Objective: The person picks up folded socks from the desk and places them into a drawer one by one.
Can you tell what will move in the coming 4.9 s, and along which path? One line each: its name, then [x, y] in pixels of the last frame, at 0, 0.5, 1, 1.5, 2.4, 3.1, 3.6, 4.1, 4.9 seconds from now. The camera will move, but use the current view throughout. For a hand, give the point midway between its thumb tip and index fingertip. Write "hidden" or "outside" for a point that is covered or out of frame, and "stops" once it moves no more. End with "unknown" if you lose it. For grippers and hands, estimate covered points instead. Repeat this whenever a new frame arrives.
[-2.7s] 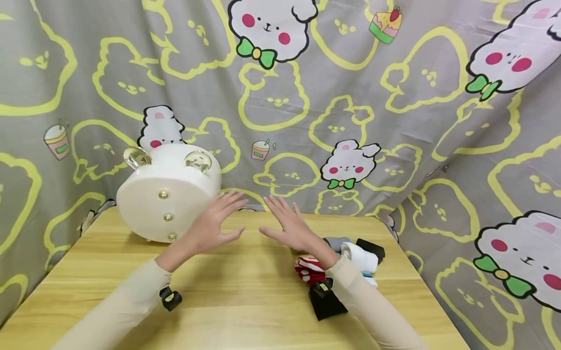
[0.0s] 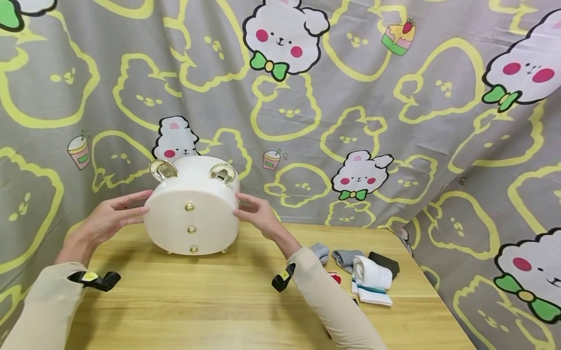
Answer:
white drawer organizer with gold ears: [193, 206] [214, 210] [244, 212] [264, 211] stops
white arched drawer with gold knob: [189, 205] [213, 210] [244, 212] [264, 211] stops
left hand: [145, 203] [169, 206] [202, 206] [224, 205] [228, 203] [233, 180] [238, 170] [242, 172] [241, 176]
right hand: [234, 203] [256, 209] [284, 212] [303, 212] [305, 210] [311, 198] [289, 210] [271, 214] [267, 211]

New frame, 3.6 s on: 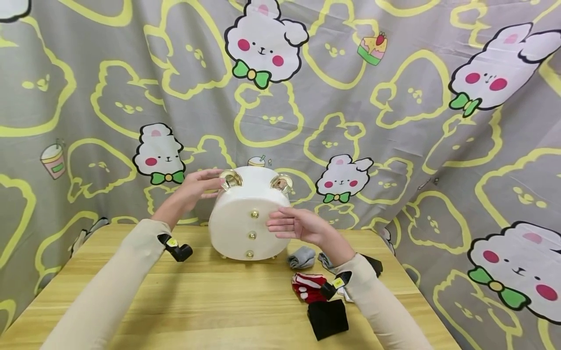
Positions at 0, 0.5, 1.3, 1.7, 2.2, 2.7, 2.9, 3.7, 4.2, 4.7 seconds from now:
white arched drawer with gold knob: [253, 214] [253, 214] [252, 214] [252, 214] [252, 220] [252, 224] [252, 225] [252, 232] stops
right hand: [274, 213] [256, 218] [252, 216] [253, 218] [251, 227] [252, 235] [250, 237] [251, 250] [252, 254] [257, 260]

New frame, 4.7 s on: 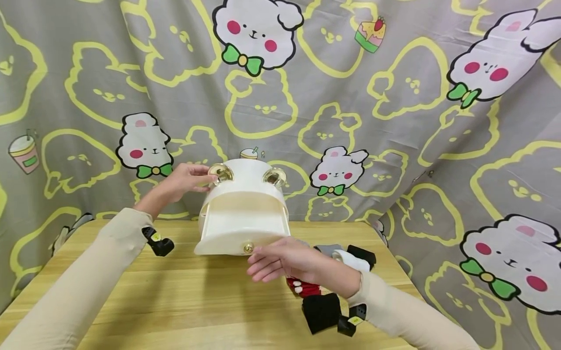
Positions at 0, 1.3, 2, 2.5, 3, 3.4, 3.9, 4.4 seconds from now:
folded black socks: [322, 313] [322, 313] [318, 306] [317, 305] [318, 311] [317, 287] [316, 229] [283, 197]
right hand: [250, 258] [323, 283] [326, 297] [328, 300] [331, 299] [333, 275] [333, 228] [303, 196]

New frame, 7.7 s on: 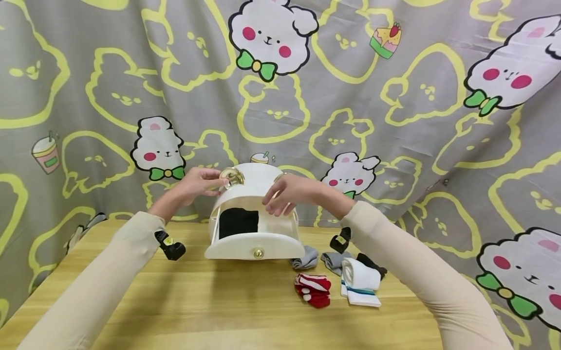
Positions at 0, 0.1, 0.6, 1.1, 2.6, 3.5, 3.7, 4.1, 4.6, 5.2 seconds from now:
folded black socks: [373, 265] [373, 265] [373, 265] [373, 265] [372, 264] [370, 259] [369, 257] [366, 247] [359, 231] [343, 210]
right hand: [265, 209] [272, 206] [330, 199] [364, 227] [375, 266] [374, 264] [372, 259] [370, 246] [361, 228] [349, 209]

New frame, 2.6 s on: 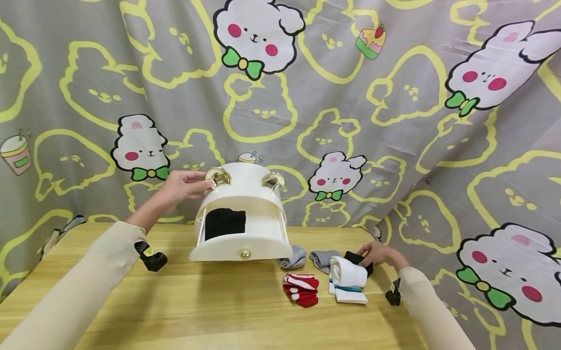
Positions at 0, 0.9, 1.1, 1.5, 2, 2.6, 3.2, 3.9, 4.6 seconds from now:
folded black socks: [359, 262] [356, 256] [355, 254] [352, 245] [346, 229] [330, 209] [306, 198] [286, 210] [274, 223]
right hand: [361, 263] [360, 261] [358, 256] [357, 244] [348, 226] [336, 208] [311, 196] [291, 201] [277, 217]

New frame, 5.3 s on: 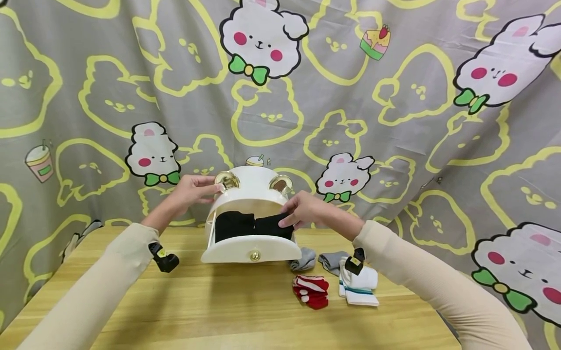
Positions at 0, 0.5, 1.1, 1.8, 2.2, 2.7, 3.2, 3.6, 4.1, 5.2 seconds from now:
right hand: [279, 222] [280, 224] [279, 224] [280, 226] [279, 227] [280, 226] [281, 214] [280, 236] [260, 270] [249, 257]

